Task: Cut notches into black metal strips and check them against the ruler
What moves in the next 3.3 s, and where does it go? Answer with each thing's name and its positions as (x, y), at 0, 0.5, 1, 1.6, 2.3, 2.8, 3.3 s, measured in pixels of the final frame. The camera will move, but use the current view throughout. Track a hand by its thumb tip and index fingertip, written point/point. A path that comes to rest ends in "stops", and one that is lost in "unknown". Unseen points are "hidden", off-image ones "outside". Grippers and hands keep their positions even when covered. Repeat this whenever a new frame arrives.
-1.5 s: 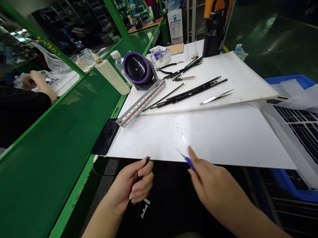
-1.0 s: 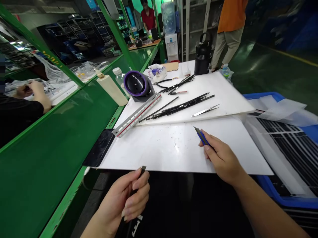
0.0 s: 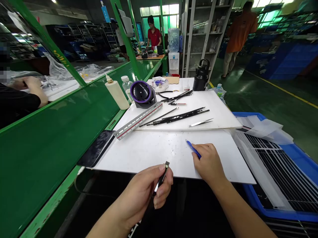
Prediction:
thin black strip: (153, 197) (112, 195) (108, 194) (123, 187) (174, 142) (166, 144) (155, 146)
blue utility knife: (195, 151) (187, 156) stops
grey ruler-like slotted shell with red stripe: (139, 120) (139, 120) (139, 120) (139, 120) (131, 126) (156, 136) (165, 144)
left hand: (165, 166)/(171, 184) (166, 168)/(166, 164) (166, 165)/(166, 156) (167, 165)/(167, 147) (105, 138)/(110, 137) (103, 158)/(113, 149) (114, 167)/(122, 156)
right hand: (195, 152)/(191, 144) (185, 165)/(178, 156) (177, 167)/(172, 159) (183, 159)/(182, 156) (212, 140)/(216, 136) unknown

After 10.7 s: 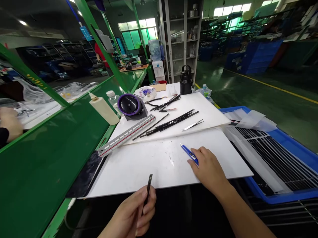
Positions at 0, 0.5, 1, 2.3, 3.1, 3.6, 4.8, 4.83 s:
thin black strip: (146, 200) (146, 201) (141, 220) (149, 210) stops
blue utility knife: (192, 156) (180, 195) (178, 196) (167, 190) (165, 190) (176, 202) (170, 189) (169, 189)
left hand: (149, 188)/(155, 198) (146, 188)/(151, 201) (152, 191)/(153, 205) (159, 188)/(157, 203) (158, 189)/(158, 200) (158, 188)/(157, 201) (155, 189)/(157, 203) (155, 189)/(156, 203)
right hand: (191, 157)/(191, 149) (184, 200)/(176, 197) (182, 201)/(172, 193) (178, 209)/(165, 187) (178, 211)/(166, 188) (179, 219)/(166, 190) (184, 205)/(170, 185) (183, 205)/(169, 185)

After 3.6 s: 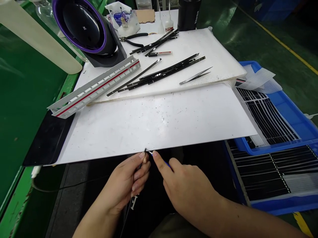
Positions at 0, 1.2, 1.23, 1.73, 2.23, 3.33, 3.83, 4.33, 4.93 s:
thin black strip: (134, 180) (134, 176) (135, 177) (132, 179) (131, 179) (135, 167) (134, 167) (131, 175) (130, 173)
blue utility knife: (167, 164) (161, 153) (160, 154) (154, 153) (154, 153) hidden hidden hidden (154, 155)
left hand: (146, 153)/(145, 165) (141, 154)/(145, 167) (142, 154)/(144, 167) (144, 152)/(141, 167) (145, 152)/(142, 167) (137, 158)/(138, 170) (136, 161)/(136, 173) (136, 163)/(136, 174) (140, 153)/(139, 167)
right hand: (171, 178)/(155, 154) (177, 167)/(161, 149) (176, 167)/(160, 149) (172, 168)/(155, 150) (172, 168)/(155, 151) unknown

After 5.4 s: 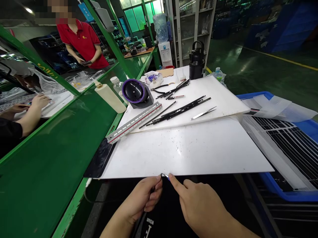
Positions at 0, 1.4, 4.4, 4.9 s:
thin black strip: (151, 193) (148, 204) (145, 170) (163, 157)
blue utility knife: (169, 178) (174, 177) (204, 152) (204, 152)
grey ruler-like slotted shell with red stripe: (134, 122) (134, 122) (157, 152) (168, 150)
left hand: (160, 175)/(158, 188) (161, 176)/(157, 188) outside/(99, 191) (101, 202)/(116, 181)

